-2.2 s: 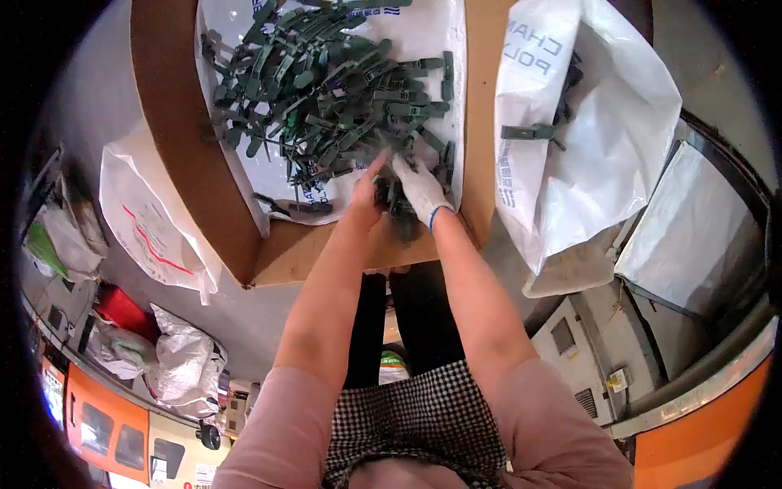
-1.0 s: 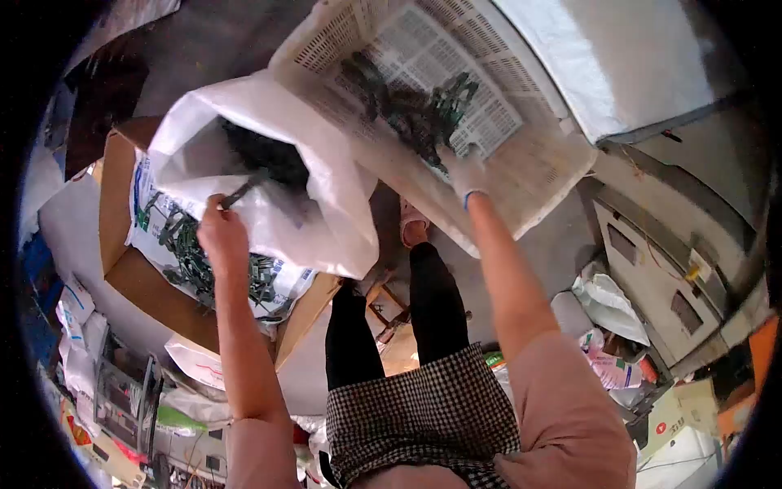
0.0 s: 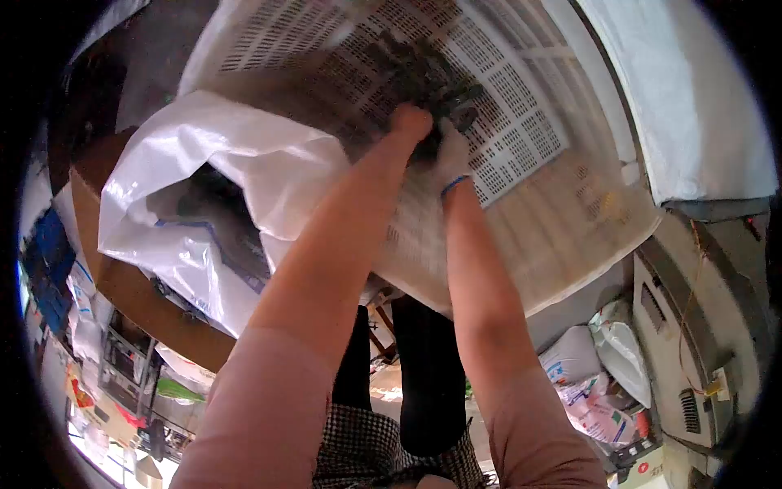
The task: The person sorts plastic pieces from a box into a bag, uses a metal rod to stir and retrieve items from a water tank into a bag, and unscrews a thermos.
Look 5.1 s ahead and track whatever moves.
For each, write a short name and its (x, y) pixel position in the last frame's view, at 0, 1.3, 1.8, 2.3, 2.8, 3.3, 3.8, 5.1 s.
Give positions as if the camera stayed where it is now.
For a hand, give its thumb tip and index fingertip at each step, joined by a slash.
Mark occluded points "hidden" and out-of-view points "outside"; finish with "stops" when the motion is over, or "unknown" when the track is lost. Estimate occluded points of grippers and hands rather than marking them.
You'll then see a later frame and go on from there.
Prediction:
bunch of dark green plastic pieces: (428, 88) (230, 347) hidden hidden hidden hidden hidden hidden
left hand: (423, 115)/(414, 115) (252, 368)/(234, 349) (340, 483)/(343, 478) (388, 481)/(394, 478) (405, 484)/(406, 481) (428, 468)/(430, 466) (464, 467)/(463, 466) (461, 466)/(459, 466)
right hand: (442, 117)/(422, 118) (237, 357)/(226, 328) (236, 433)/(229, 420) (254, 429)/(252, 425) (350, 472)/(348, 470) (404, 474)/(403, 472) (444, 470)/(444, 469) (493, 440)/(493, 438)

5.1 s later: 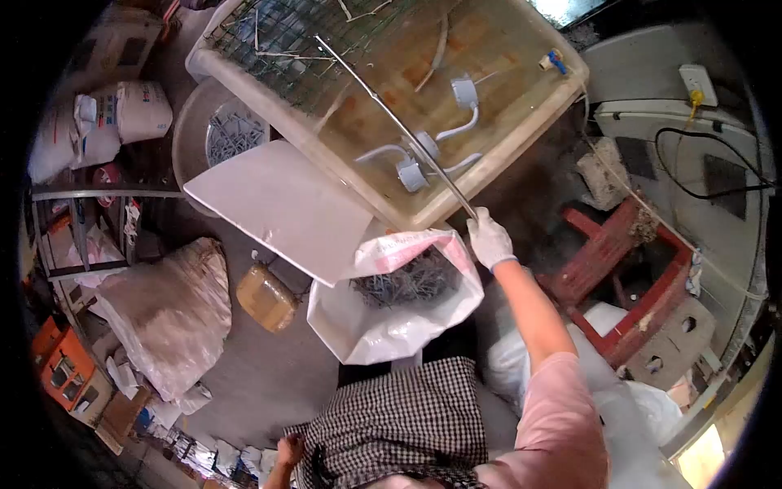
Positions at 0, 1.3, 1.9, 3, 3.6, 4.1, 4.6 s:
long metal rod: (398, 126) (495, 173) (503, 312) (539, 314) (432, 144) (461, 197) (529, 145)
grey plastic ring with curved stem: (412, 175) (412, 175) (407, 176) (427, 112) (381, 66) (377, 63) (384, 65)
grey plastic ring with curved stem: (424, 147) (351, 156) (162, 179) (162, 179) hidden hidden hidden
left hand: (304, 438)/(300, 438) (312, 422)/(313, 421) (317, 423)/(316, 420) (315, 413)/(318, 412) (320, 410)/(322, 409) (322, 406)/(324, 404) (320, 404)/(322, 402)
right hand: (475, 225)/(481, 217) (569, 238)/(571, 221) (586, 344)/(590, 320) (593, 368)/(601, 343) (483, 205)/(485, 198) (554, 313)/(560, 287) (619, 256)/(620, 231)

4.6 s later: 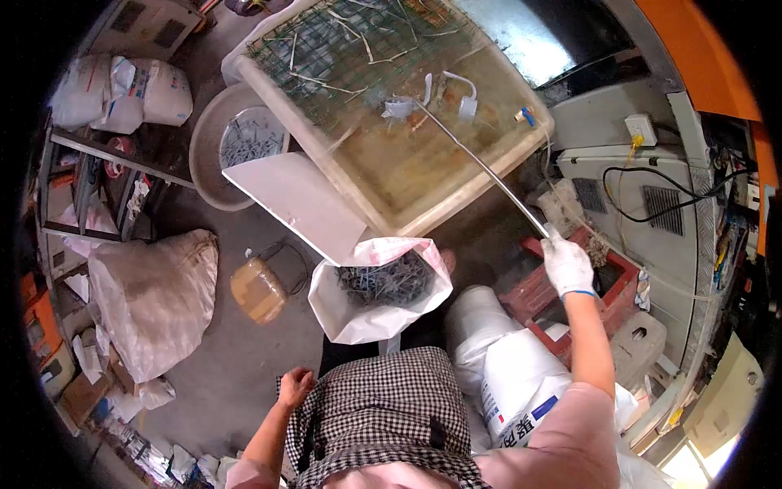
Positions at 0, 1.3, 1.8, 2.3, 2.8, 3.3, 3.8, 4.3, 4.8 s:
long metal rod: (484, 169) (456, 181) (424, 156) (516, 204) (461, 164) (407, 137) (421, 171) (379, 144) (392, 160)
grey plastic ring with curved stem: (468, 108) (468, 108) (468, 108) (483, 110) (439, 90) hidden hidden hidden hidden
left hand: (310, 373)/(310, 373) (315, 376)/(315, 376) (313, 372)/(314, 372) (328, 365)/(327, 365) (332, 369)/(332, 369) (327, 372)/(328, 373) (323, 367)/(323, 368) (331, 370)/(333, 371) (329, 369)/(330, 370)
right hand: (547, 244)/(550, 230) (507, 243)/(508, 234) (458, 211)/(458, 208) (541, 293)/(543, 282) (481, 226)/(482, 220) (424, 172)/(427, 167) (476, 240)/(477, 225) (409, 181)/(412, 173) (449, 222)/(450, 207)

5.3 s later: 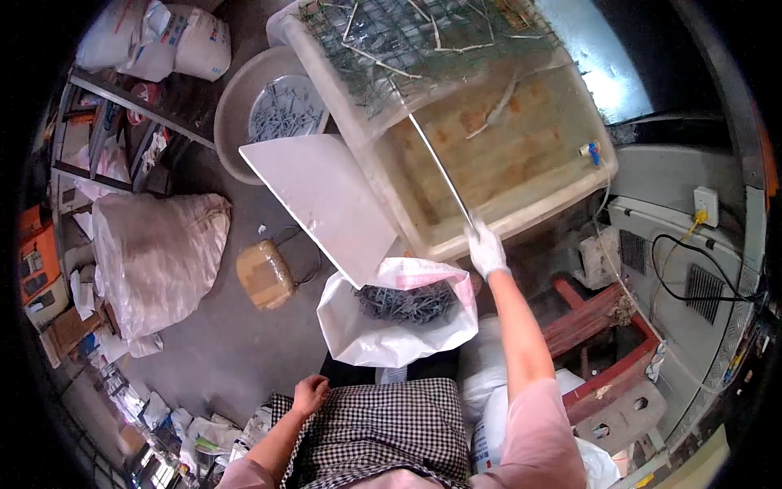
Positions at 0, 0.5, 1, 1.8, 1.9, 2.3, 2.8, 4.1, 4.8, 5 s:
long metal rod: (433, 152) (452, 165) (436, 125) (423, 148) (416, 132) (445, 169) (492, 170) (490, 176) (466, 178) (466, 178)
left hand: (326, 383)/(326, 383) (329, 386)/(329, 386) (333, 380)/(333, 379) (328, 388)/(329, 388) (328, 386)/(329, 385) (333, 382)/(333, 382) (337, 382)/(338, 382) (340, 382)/(340, 382) (292, 350)/(293, 346) (233, 299)/(234, 295)
right hand: (469, 228)/(473, 214) (480, 239)/(486, 226) (457, 174)/(460, 167) (453, 200)/(457, 191) (445, 188)/(450, 179) (476, 247)/(480, 234) (500, 251)/(507, 242) (514, 315)/(524, 294) (489, 392)/(499, 382) (452, 437)/(460, 429)

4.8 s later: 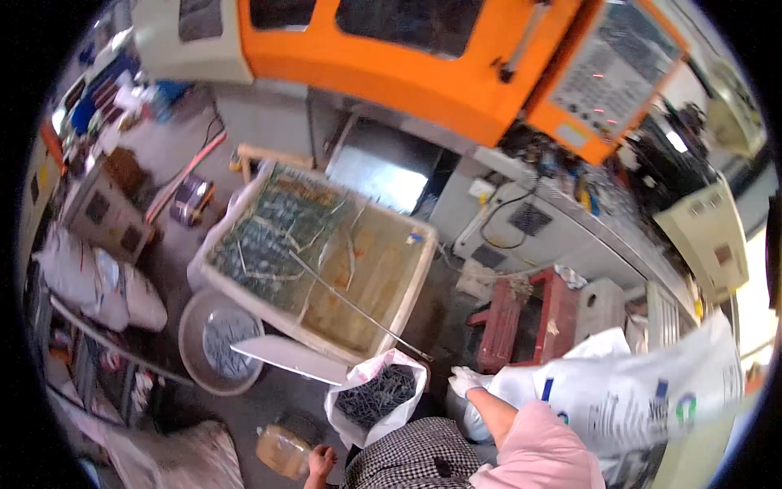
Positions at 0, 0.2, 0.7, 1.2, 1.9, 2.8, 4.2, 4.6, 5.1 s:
left hand: (329, 449)/(329, 449) (272, 447)/(270, 446) outside outside outside outside (303, 479)/(304, 482) (334, 438)/(327, 426) (344, 406)/(332, 388)
right hand: (449, 377)/(453, 371) (462, 418)/(466, 414) outside/(459, 484) outside outside (472, 460)/(473, 455) (431, 435)/(431, 426) (395, 412)/(395, 409) (397, 415)/(396, 413)

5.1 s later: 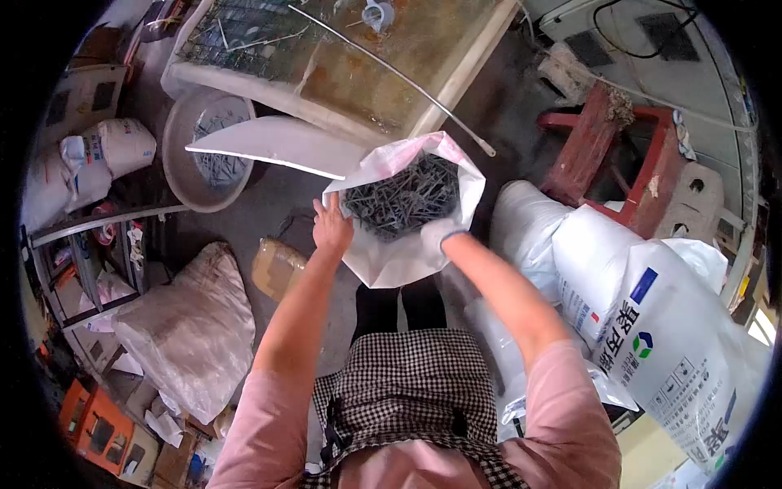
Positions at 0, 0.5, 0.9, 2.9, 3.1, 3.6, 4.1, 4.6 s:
small grey plastic sprue: hidden hidden hidden hidden hidden hidden (395, 267) (251, 327)
left hand: (350, 221)/(333, 192) (342, 239)/(331, 212) (318, 295)/(311, 284) (581, 62)/(560, 52) (622, 54)/(597, 43) (706, 72)/(683, 22) (383, 295)/(372, 292) (265, 349)/(273, 351)
right hand: (430, 240)/(430, 236) (386, 247)/(386, 232) (612, 135)/(610, 141) unknown

